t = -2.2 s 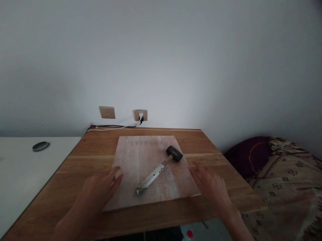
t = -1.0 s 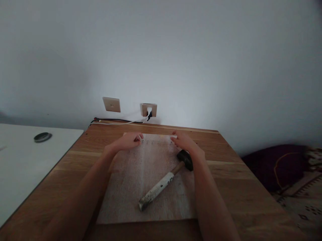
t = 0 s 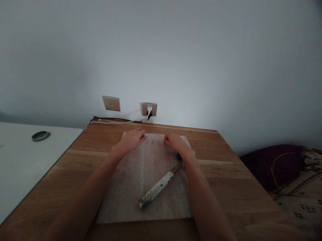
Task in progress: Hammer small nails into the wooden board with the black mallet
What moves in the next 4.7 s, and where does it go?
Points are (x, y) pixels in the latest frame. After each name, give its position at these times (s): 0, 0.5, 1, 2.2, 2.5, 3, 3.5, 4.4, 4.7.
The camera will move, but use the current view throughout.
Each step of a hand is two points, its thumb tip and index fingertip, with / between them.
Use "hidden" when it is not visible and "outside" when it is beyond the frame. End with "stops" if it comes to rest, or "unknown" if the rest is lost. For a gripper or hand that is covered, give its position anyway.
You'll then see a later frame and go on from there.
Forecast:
bunch of small nails: (154, 142) (154, 142) (154, 142) hidden hidden hidden (149, 141) (146, 138) (151, 143)
left hand: (145, 137)/(143, 140) (134, 117)/(134, 118) (136, 122)/(136, 119) (146, 142)/(148, 141) (147, 141)/(146, 141) (150, 137)/(148, 142) (152, 132)/(151, 132) (150, 127)/(148, 129) (156, 130)/(155, 131)
right hand: (162, 142)/(164, 141) (160, 138)/(158, 140) (157, 140)/(157, 141) (154, 140)/(150, 141) (157, 136)/(154, 136) (164, 132)/(160, 132) (153, 137)/(145, 136) (150, 134)/(143, 133) (147, 134)/(142, 133)

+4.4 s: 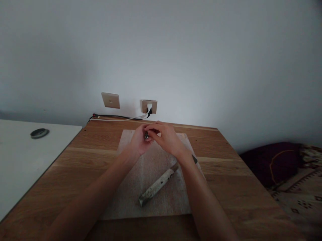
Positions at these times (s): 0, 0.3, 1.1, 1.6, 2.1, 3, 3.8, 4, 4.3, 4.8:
black mallet with white handle: (169, 173) (169, 173) (169, 173) (169, 173) (169, 173) (169, 173) (169, 173) (169, 173) (169, 173) (169, 181)
pale wooden board: (153, 171) (153, 171) (153, 171) (153, 171) (153, 171) (156, 169) (108, 163) (113, 166) (137, 175) (155, 171)
bunch of small nails: (146, 135) (151, 141) (148, 136) (151, 149) (149, 149) (144, 149) stops
left hand: (150, 124)/(149, 127) (156, 127)/(155, 129) (157, 129)/(153, 133) (148, 153)/(151, 155) (157, 153)/(158, 141) (117, 220)/(121, 202) unknown
right hand: (150, 131)/(143, 131) (147, 132)/(142, 130) (160, 118)/(157, 117) (157, 121)/(155, 120) (160, 120)/(158, 119) (197, 198)/(196, 183) (140, 193)/(143, 175) (149, 190)/(150, 177) (184, 195)/(182, 190) (163, 186)/(160, 180)

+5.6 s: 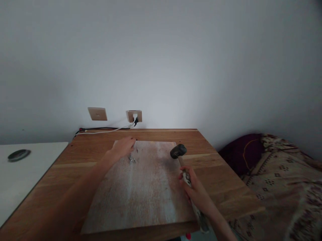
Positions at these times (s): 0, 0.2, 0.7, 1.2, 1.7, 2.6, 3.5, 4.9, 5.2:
black mallet with white handle: (186, 177) (181, 172) (176, 160) (175, 152) (177, 152) (175, 154) stops
small nail: hidden hidden (130, 139) (163, 139) (163, 141) stops
left hand: (131, 147)/(133, 147) (131, 146)/(135, 144) (130, 141)/(132, 139) (160, 141)/(163, 140) (160, 143)/(164, 141) (160, 143)/(162, 136) (160, 143)/(162, 136) (138, 146)/(135, 144) (138, 146)/(136, 145)
right hand: (179, 179)/(180, 170) (179, 173)/(178, 159) (172, 158)/(170, 155) (172, 148)/(170, 146) (172, 149)/(172, 150) (170, 150)/(168, 151) stops

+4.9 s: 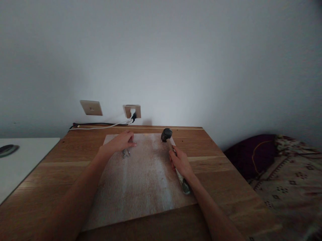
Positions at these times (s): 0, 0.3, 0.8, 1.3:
small nail: hidden (135, 142) (139, 141) (156, 136)
left hand: (135, 145)/(131, 142) (135, 145)/(133, 144) (134, 145)/(137, 146) (154, 139)/(157, 139)

